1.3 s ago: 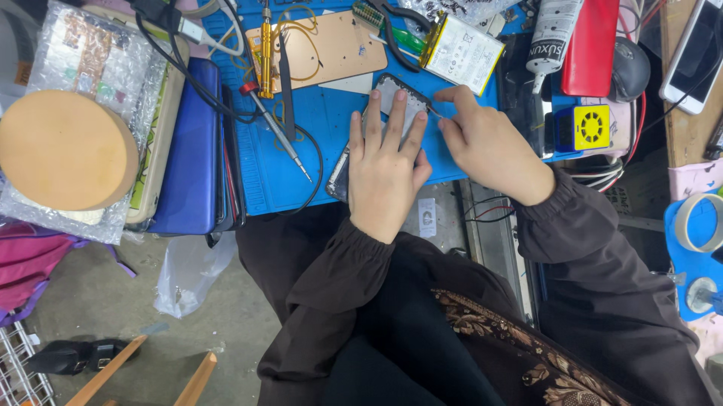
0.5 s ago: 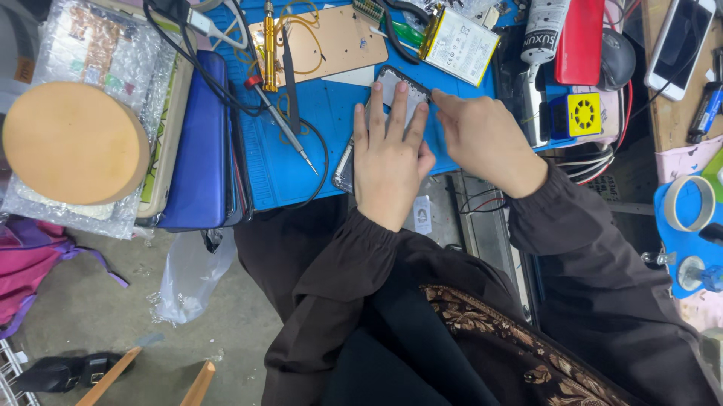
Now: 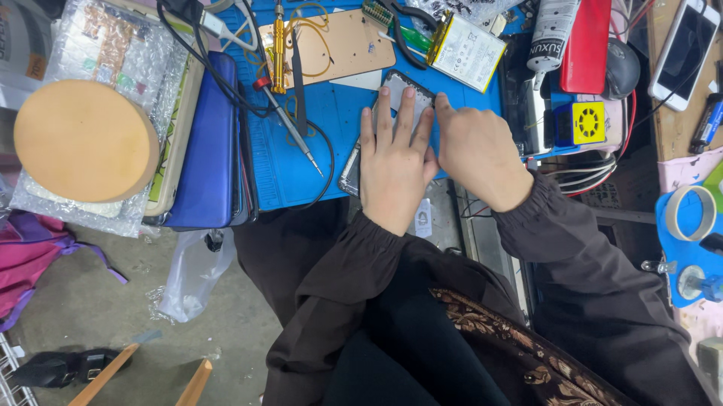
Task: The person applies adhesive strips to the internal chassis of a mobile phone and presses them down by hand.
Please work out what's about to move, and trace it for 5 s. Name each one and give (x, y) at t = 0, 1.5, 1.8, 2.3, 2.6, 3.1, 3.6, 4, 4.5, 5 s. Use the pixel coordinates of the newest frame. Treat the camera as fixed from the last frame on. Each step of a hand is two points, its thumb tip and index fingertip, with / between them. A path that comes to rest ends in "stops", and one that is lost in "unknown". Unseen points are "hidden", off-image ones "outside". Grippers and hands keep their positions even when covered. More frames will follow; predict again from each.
left hand: (427, 149)/(427, 109) (420, 148)/(420, 105) (421, 148)/(420, 105) (419, 148)/(419, 105) (419, 148)/(418, 106) (420, 146)/(418, 104) stops
right hand: (443, 130)/(443, 98) (445, 117)/(433, 89) (440, 120)/(430, 84) (443, 111)/(432, 92) (438, 114)/(433, 96) (439, 113)/(433, 95) (436, 109)/(433, 99) (432, 115)/(430, 94) (438, 107)/(432, 92) (438, 112)/(431, 92)

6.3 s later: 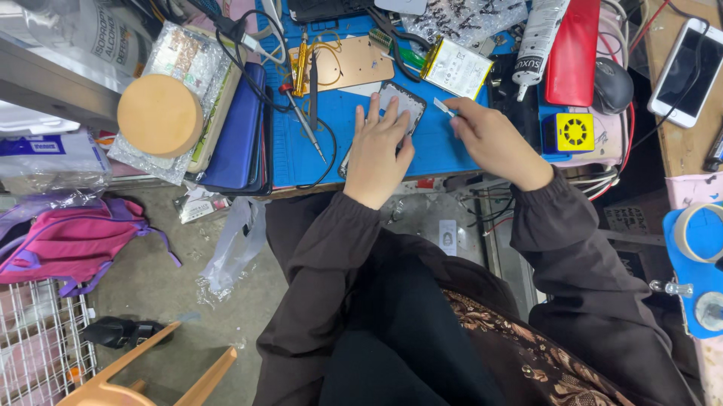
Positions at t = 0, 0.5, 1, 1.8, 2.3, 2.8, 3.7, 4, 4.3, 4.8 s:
small metal blade tool: (445, 108) (428, 105) (426, 103) hidden hidden hidden (432, 100) (434, 101) hidden hidden
left hand: (406, 139)/(407, 113) (423, 150)/(417, 112) (427, 150)/(419, 111) (423, 150)/(414, 107) (424, 149)/(415, 109) (422, 151)/(413, 113) (423, 149)/(417, 108) stops
right hand: (454, 122)/(445, 104) (443, 114)/(432, 99) (448, 116)/(433, 96) (427, 109)/(417, 87) (416, 100)/(406, 81) (402, 88)/(396, 73) (442, 105)/(433, 93) (446, 107)/(436, 95) (449, 111)/(437, 95) (446, 116)/(435, 94)

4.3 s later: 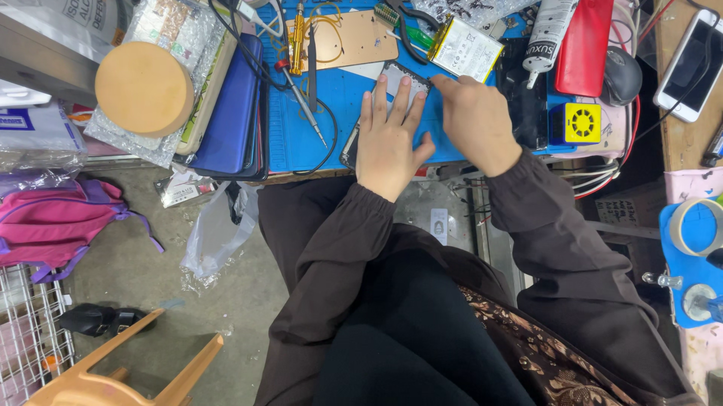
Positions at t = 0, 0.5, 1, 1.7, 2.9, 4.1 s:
left hand: (424, 137)/(420, 93) (426, 137)/(421, 92) (423, 136)/(417, 90) (422, 139)/(414, 103) (421, 138)/(412, 94) (390, 135)/(390, 127)
right hand: (450, 98)/(438, 80) (446, 102)/(437, 79) (425, 90)/(419, 68) (416, 96)/(405, 63) (402, 74)/(389, 58) (440, 145)/(432, 132)

